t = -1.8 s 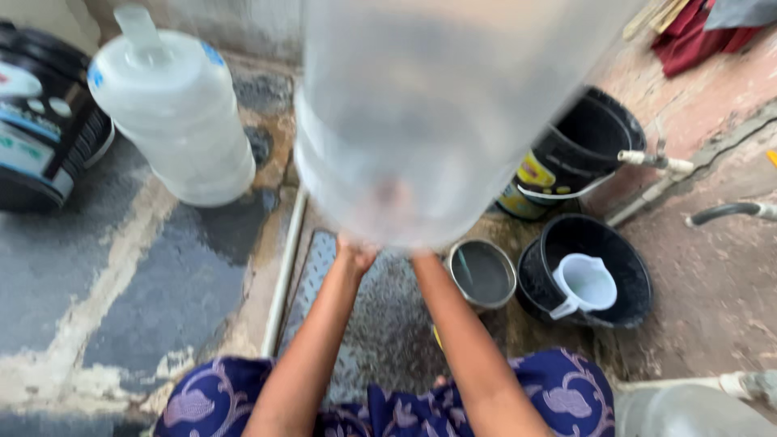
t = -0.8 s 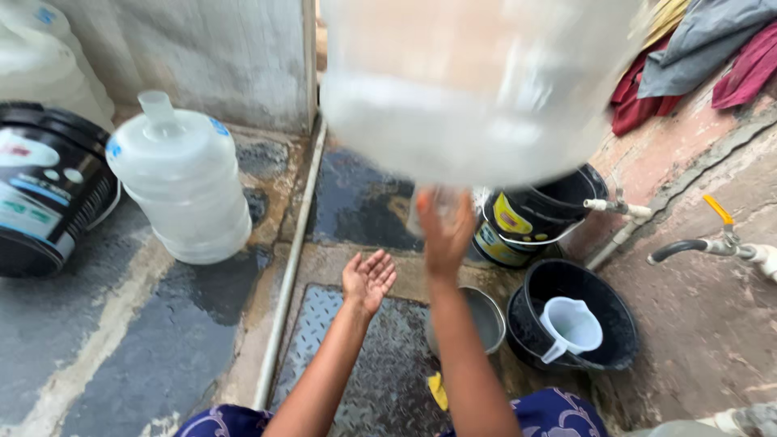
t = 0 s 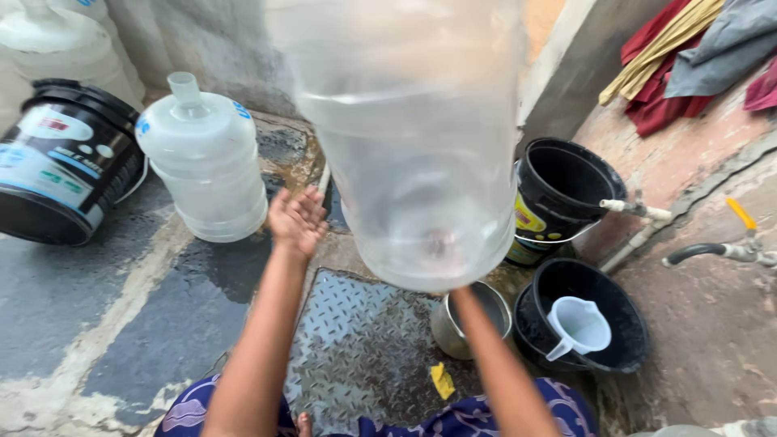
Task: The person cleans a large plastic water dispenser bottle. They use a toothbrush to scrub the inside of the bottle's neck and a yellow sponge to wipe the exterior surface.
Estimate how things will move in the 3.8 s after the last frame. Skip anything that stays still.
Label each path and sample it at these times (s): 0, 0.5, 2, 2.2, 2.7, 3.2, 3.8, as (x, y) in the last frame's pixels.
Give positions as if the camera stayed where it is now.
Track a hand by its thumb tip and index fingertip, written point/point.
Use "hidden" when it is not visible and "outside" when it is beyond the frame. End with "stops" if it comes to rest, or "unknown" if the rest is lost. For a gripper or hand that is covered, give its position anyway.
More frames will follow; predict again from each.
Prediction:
large clear plastic water bottle: (407, 127) (363, 147) (443, 173) (318, 171) (541, 181) (318, 181) (507, 187)
left hand: (283, 190)/(311, 188) (268, 196)/(311, 173) (274, 185)/(308, 171) (251, 207)/(297, 171) (365, 213)/(364, 166) (255, 193)/(288, 164) (297, 181)/(305, 151)
right hand: (416, 236)/(429, 217) (410, 248)/(427, 228) (422, 270)/(434, 233) (416, 256)/(428, 230) (439, 241)/(450, 212) (393, 268)/(409, 231) (410, 264)/(423, 226)

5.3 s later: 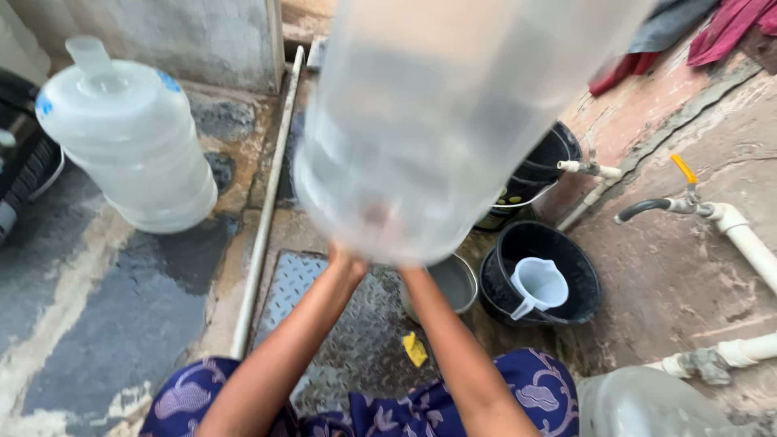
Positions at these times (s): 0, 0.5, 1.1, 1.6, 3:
large clear plastic water bottle: (443, 115) (393, 113) (443, 104) (514, 115) (394, 69)
left hand: (343, 225)/(373, 221) (333, 214)/(368, 211) (335, 221)/(360, 219) (343, 232)/(361, 232) (303, 214)/(333, 194)
right hand: (378, 195)/(388, 179) (374, 194)/(380, 179) (338, 241)/(343, 227) (349, 224)/(351, 211) (380, 206)/(386, 169)

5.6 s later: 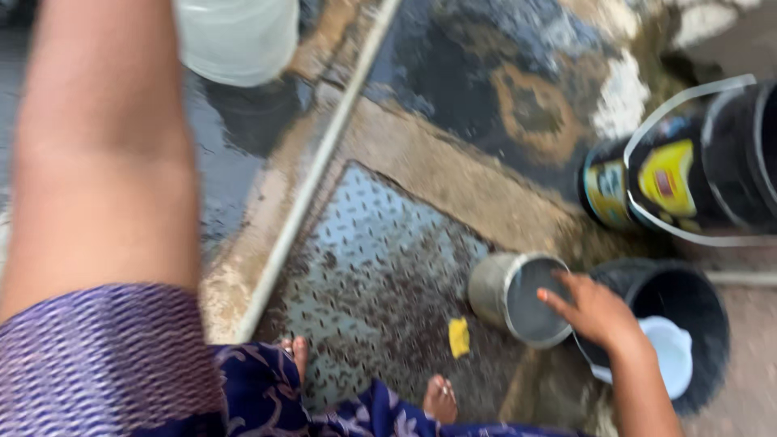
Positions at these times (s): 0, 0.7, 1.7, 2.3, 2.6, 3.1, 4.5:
large water bottle with blue US lettering: hidden (336, 100) (403, 219) (401, 224) (405, 223) (410, 224) (419, 227)
purple and teal toothbrush: hidden (461, 222) (670, 144) (506, 157) (497, 176) (491, 216) (558, 213)
right hand: (541, 297)/(559, 276) (456, 236)/(470, 221) (740, 125)/outside (546, 116)/(544, 110) (529, 133)/(530, 127) (510, 187)/(514, 178) (654, 187)/(657, 170)

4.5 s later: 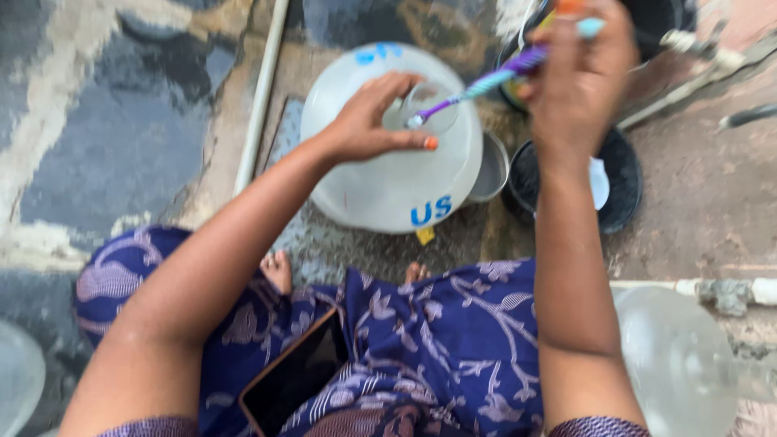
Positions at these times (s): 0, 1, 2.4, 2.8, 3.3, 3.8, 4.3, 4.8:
large water bottle with blue US lettering: (391, 140) (393, 173) (402, 171) (397, 151) (396, 152) (394, 150) stops
purple and teal toothbrush: (500, 75) (420, 146) (422, 121) (465, 91) (445, 109) (437, 113) (479, 107) (440, 114)
black smartphone in a pinkish case: (294, 371) (296, 412) hidden hidden hidden hidden hidden hidden
left hand: (432, 148)/(425, 82) (388, 343)/(347, 325) (428, 162)/(441, 66) (430, 145)/(436, 98) (436, 161)/(438, 94) (430, 162)/(431, 98) (430, 156)/(431, 107) (430, 159)/(431, 100)
right hand: (567, 17)/(568, 6) (419, 102)/(431, 115) (435, 74)/(434, 83) (518, 14)/(504, 32) (463, 58)/(460, 67) (442, 60)/(442, 78) (495, 45)/(484, 75) (447, 54)/(445, 81)

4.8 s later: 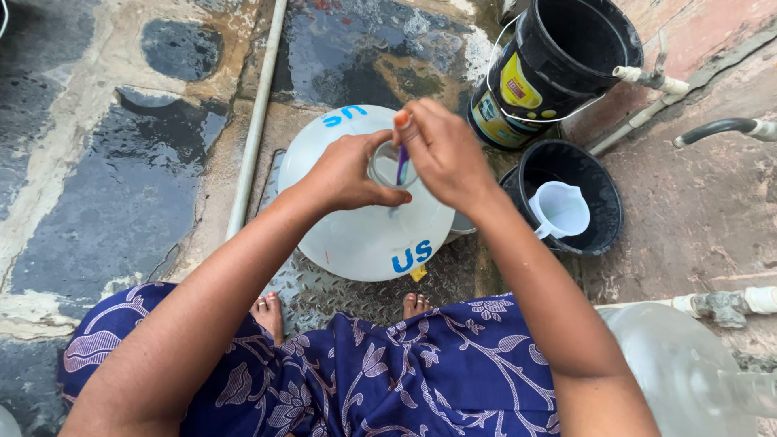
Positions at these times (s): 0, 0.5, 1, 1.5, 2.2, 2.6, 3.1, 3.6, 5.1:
large water bottle with blue US lettering: (367, 194) (369, 197) (370, 188) (356, 183) (357, 184) (358, 184) (359, 184) (377, 184) (367, 176)
purple and teal toothbrush: (402, 164) (402, 167) (398, 151) (399, 130) (457, 109) (422, 131) (418, 136) (417, 150) (419, 125)
left hand: (402, 204)/(398, 148) (407, 209)/(404, 155) (415, 195)/(396, 119) (394, 174)/(388, 118) (400, 191)/(401, 144) (394, 193)/(398, 147) (397, 195)/(401, 143) (395, 213)/(407, 119) (392, 180)/(393, 116)
right hand: (400, 111)/(404, 133) (394, 113)/(403, 125) (393, 113)/(401, 116) (409, 97)/(402, 111) (516, 46)/(493, 69) (454, 82)/(439, 82) (442, 82)/(436, 103) (417, 96)/(425, 120) (465, 93)/(438, 109)

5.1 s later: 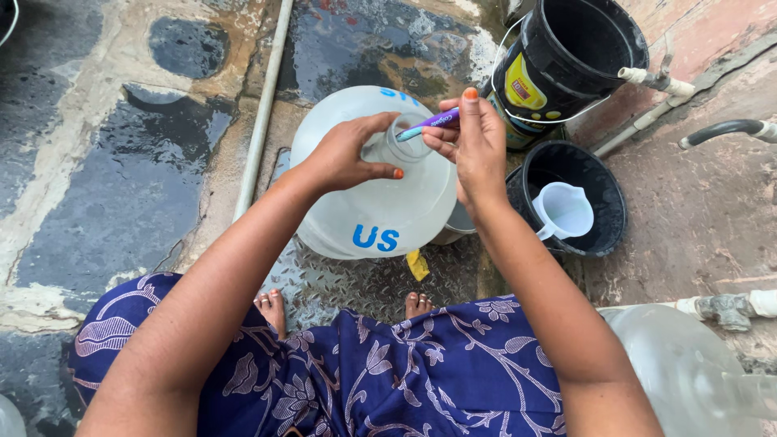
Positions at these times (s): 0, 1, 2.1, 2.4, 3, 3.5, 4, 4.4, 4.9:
large water bottle with blue US lettering: (374, 175) (377, 182) (357, 162) (359, 170) (359, 166) (362, 165) (360, 166) (356, 162) (355, 160)
purple and teal toothbrush: (427, 125) (416, 141) (406, 143) (410, 140) (417, 124) (411, 126) (403, 142) (397, 139) (398, 133)
left hand: (399, 179)/(401, 116) (396, 219)/(393, 122) (379, 186)/(398, 120) (379, 188)/(396, 122) (396, 179)/(401, 111) (393, 179)/(397, 113) (388, 182)/(397, 123) (401, 172)/(391, 120) (385, 170)/(386, 124)
right hand: (474, 94)/(446, 109) (425, 80)/(420, 117) (418, 94)/(410, 113) (438, 94)/(430, 108) (445, 65)/(427, 96) (426, 77)/(416, 108) (399, 91)/(400, 116) (400, 86)/(397, 111) (407, 97)/(399, 113)

